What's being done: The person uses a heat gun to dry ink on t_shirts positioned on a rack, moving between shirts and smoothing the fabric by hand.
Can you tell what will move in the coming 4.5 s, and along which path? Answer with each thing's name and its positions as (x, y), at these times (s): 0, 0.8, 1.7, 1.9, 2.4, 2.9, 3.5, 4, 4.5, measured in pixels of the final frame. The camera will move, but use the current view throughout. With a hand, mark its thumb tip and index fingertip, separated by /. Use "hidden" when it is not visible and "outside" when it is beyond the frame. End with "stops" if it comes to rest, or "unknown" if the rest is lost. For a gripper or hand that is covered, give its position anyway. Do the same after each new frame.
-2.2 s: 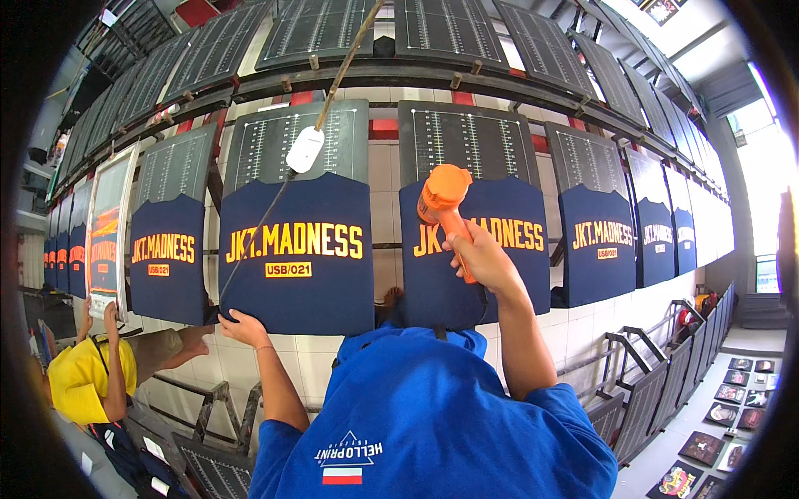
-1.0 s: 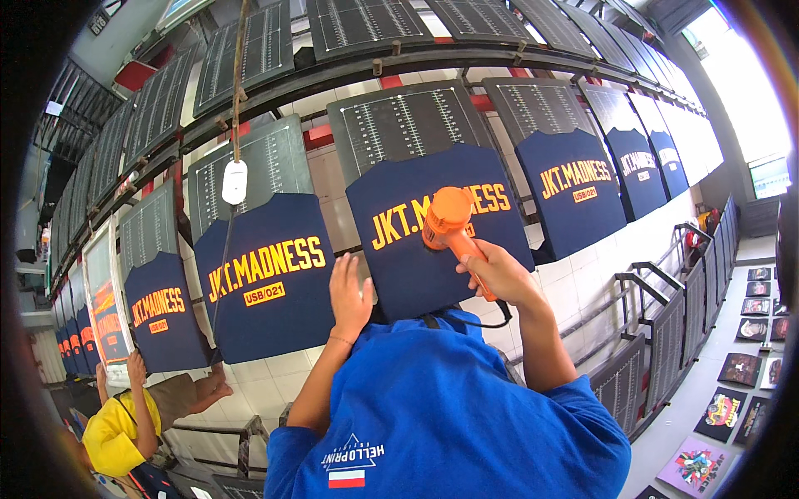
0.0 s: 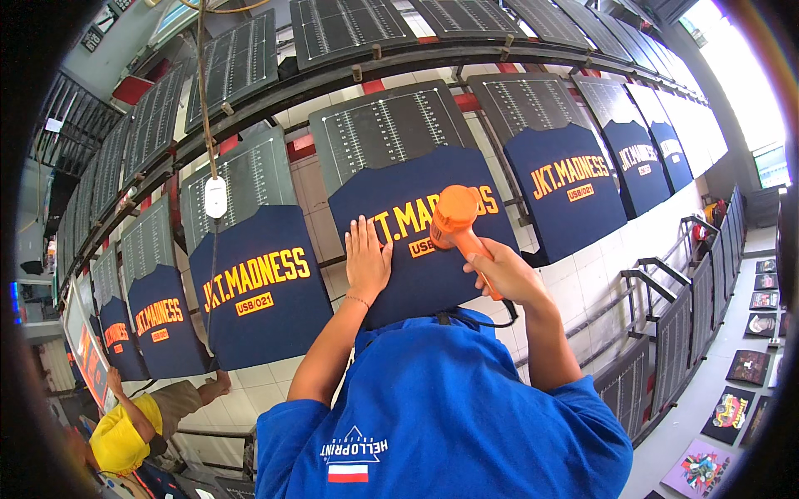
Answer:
orange heat gun: (459, 227) (480, 220) (473, 224) (466, 223) (471, 228) (387, 244) (199, 305) (260, 244) (278, 252)
power cord with white socket: (216, 197) (216, 197) (216, 197) (216, 197) (216, 197) (232, 190) (97, 355) (114, 328) (121, 289)
left hand: (390, 245)/(369, 222) (392, 271)/(372, 246) (384, 278)/(362, 253) unknown
right hand: (471, 256)/(467, 253) (487, 248)/(484, 243) (479, 254)/(474, 246) (476, 250)/(469, 244) (480, 258)/(474, 251) (402, 276)/(393, 267) (215, 341)/(221, 333) (260, 282)/(275, 289) (276, 289)/(287, 298)

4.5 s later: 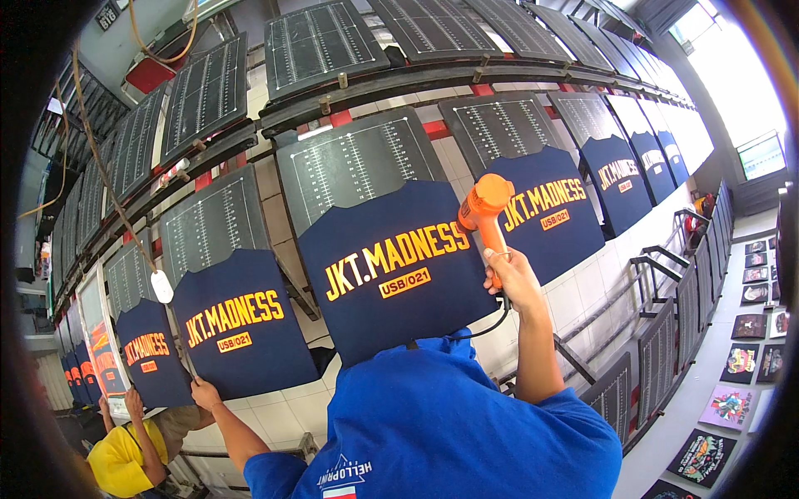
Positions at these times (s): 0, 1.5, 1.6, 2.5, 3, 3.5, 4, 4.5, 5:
orange heat gun: (486, 215) (494, 227) (496, 232) (472, 226) (460, 207) (453, 213) (447, 209) (456, 233) (454, 243)
power cord with white socket: (162, 287) (170, 267) stops
left hand: (195, 376)/(194, 379) outside outside outside (229, 305)/(222, 266) (311, 306)/(329, 302) (323, 315)/(318, 323) (311, 335)/(309, 343) (304, 329)/(308, 340)
right hand: (487, 249)/(487, 260) (494, 264)/(492, 272) (497, 269)/(494, 277) (478, 265)/(478, 272) (467, 244)/(467, 254) (463, 247)/(463, 255) (459, 249)/(460, 254) (471, 274)/(473, 278) (471, 282)/(471, 287)

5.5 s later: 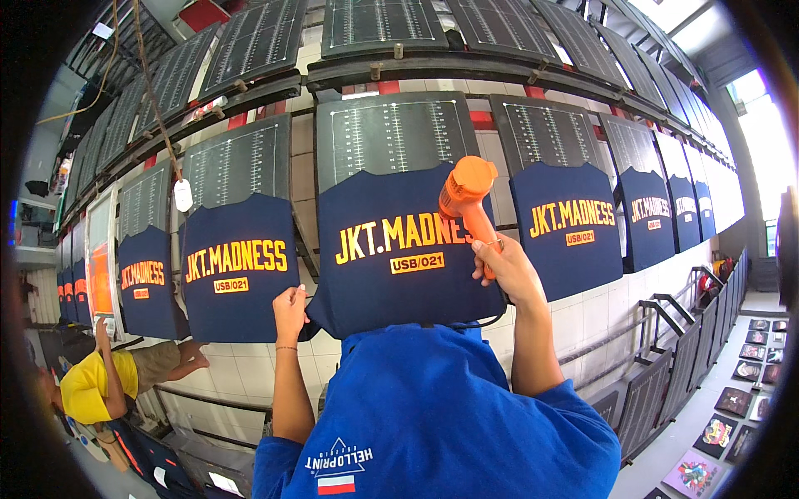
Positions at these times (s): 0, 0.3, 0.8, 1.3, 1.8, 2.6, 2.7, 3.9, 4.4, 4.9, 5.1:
orange heat gun: (468, 198) (469, 198) (470, 219) (459, 197) (464, 228) (438, 207) (438, 202) (442, 233) (424, 234) (425, 205) (422, 197)
left hand: (302, 287)/(306, 299) (301, 286)/(306, 298) (300, 286)/(305, 298) (300, 286)/(306, 297) (301, 285)/(307, 294) (324, 286)/(324, 288) (338, 291)/(331, 292) (358, 297)/(358, 296) stops
right hand: (474, 242)/(474, 249) (476, 243)/(476, 249) (479, 264)/(479, 270) (466, 242)/(467, 247) (471, 274)/(472, 279) (442, 253)/(445, 259) (440, 248)/(444, 254) (447, 278)/(448, 284) (428, 282)/(433, 288) (426, 252)/(430, 258) (422, 244)/(425, 252)

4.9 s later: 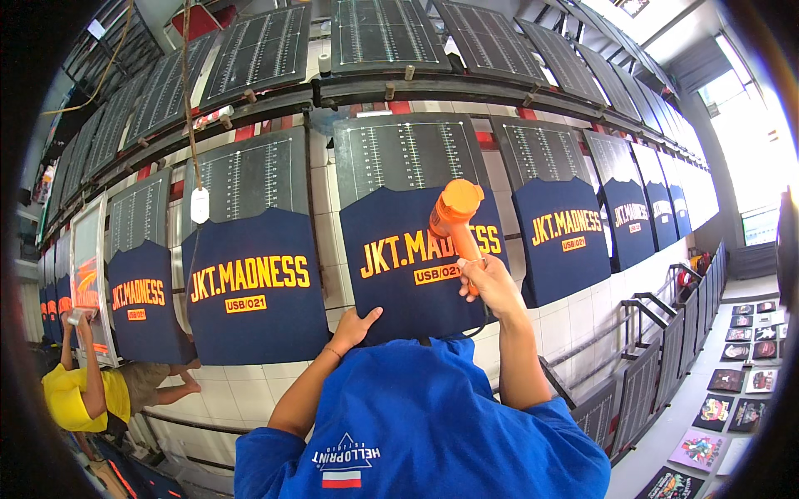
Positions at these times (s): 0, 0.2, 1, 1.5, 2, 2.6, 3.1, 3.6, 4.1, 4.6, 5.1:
orange heat gun: (456, 218) (453, 212) (445, 232) (444, 236) (424, 217) (431, 247) (421, 247) (410, 240) (415, 223) (395, 226) (383, 227)
left hand: (380, 310)/(374, 309) (380, 310)/(374, 309) (380, 310)/(375, 309) (380, 310)/(374, 309) (380, 310)/(373, 308) (381, 310)/(372, 309) (375, 317)/(361, 310) (276, 329)/(268, 323) (211, 334)/(202, 346) stops
right hand: (460, 260)/(461, 267) (456, 253)/(456, 261) (455, 272)/(456, 277) (455, 279)/(455, 282) (435, 259)/(440, 266) (447, 290)/(450, 293) (438, 292)/(441, 294) (428, 285)/(433, 288) (422, 263)/(426, 268) (409, 264)/(413, 269) (399, 267)/(404, 271)

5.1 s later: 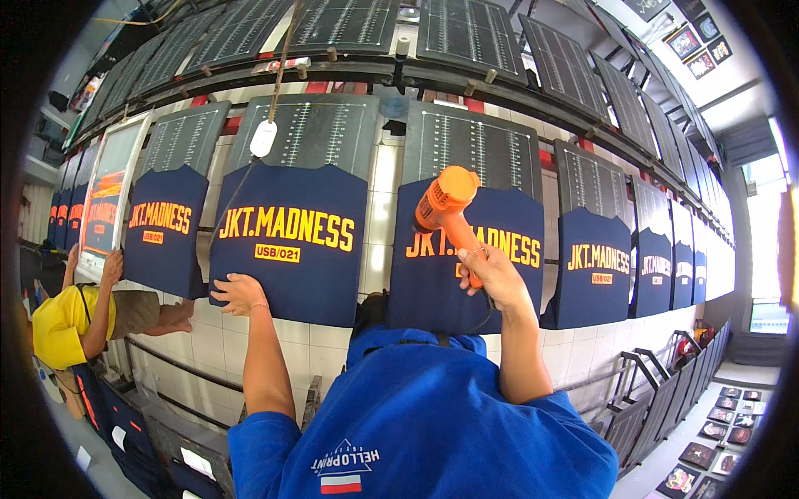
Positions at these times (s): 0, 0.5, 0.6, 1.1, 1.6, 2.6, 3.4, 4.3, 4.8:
orange heat gun: (449, 210) (451, 221) (453, 224) (453, 239) (442, 244) (437, 238) (439, 209) (495, 259) (495, 263)
left hand: (229, 276)/(215, 283) (229, 276)/(214, 283) (229, 276)/(215, 282) (229, 275)/(215, 282) (230, 275)/(215, 282) (229, 275)/(215, 283) (228, 275)/(215, 284) (376, 270)/(367, 245) (426, 243)/(420, 217)
right hand: (456, 252)/(457, 258) (462, 265)/(463, 270) (460, 271)/(461, 274) (462, 285)/(462, 286) (451, 289)/(453, 291) (449, 284)/(450, 284) (448, 252)/(450, 255) (490, 302)/(487, 308) (488, 307)/(486, 313)

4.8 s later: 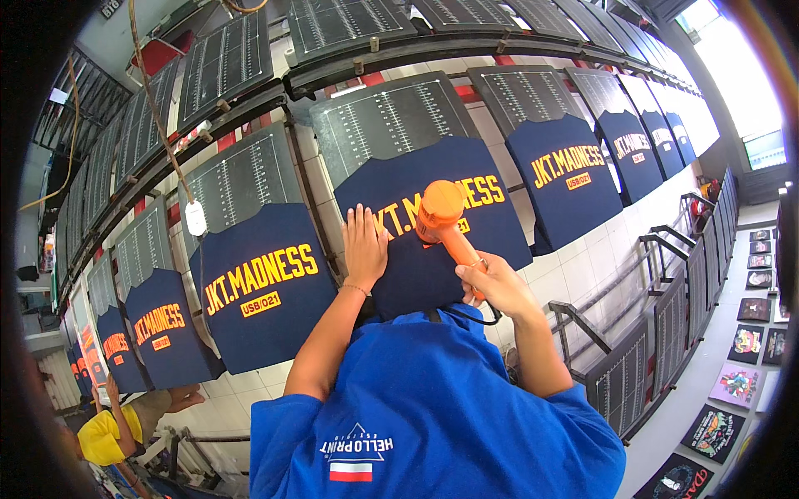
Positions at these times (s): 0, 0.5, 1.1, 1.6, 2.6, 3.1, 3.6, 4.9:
orange heat gun: (446, 222) (454, 217) (465, 214) (461, 215) (480, 214) (498, 216) stops
right hand: (458, 268)/(461, 274) (465, 263)/(465, 265) (473, 259)/(473, 261) (467, 262)/(467, 267) (488, 254)/(488, 259) (498, 258)/(498, 262) (498, 259)/(496, 264) (492, 255)/(490, 262)

